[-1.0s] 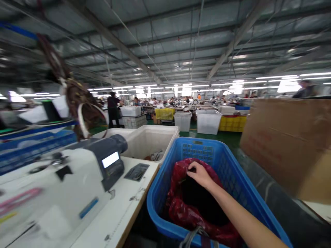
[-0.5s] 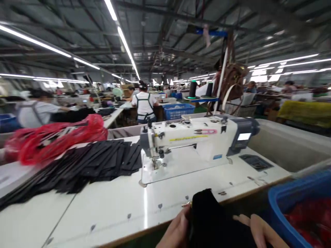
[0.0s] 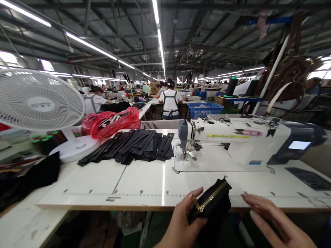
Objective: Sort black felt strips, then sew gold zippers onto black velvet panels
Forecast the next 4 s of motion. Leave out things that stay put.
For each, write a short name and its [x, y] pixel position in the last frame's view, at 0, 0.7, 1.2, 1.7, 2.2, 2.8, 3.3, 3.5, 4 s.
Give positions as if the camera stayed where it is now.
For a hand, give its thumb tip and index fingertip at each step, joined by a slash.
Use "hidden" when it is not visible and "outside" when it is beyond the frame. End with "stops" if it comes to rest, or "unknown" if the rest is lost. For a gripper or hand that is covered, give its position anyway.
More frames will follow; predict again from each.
black velvet panel with gold zipper: [213, 212] [214, 242] [218, 238] [216, 193] [218, 190] [215, 184] [212, 182] stops
left hand: [208, 222]/[203, 189] [194, 227]/[194, 223] [194, 210]/[195, 208] [191, 185]/[193, 176] [204, 190]/[197, 164] [200, 191]/[193, 162] [199, 193]/[193, 163] [198, 187]/[194, 166] [199, 187]/[197, 182]

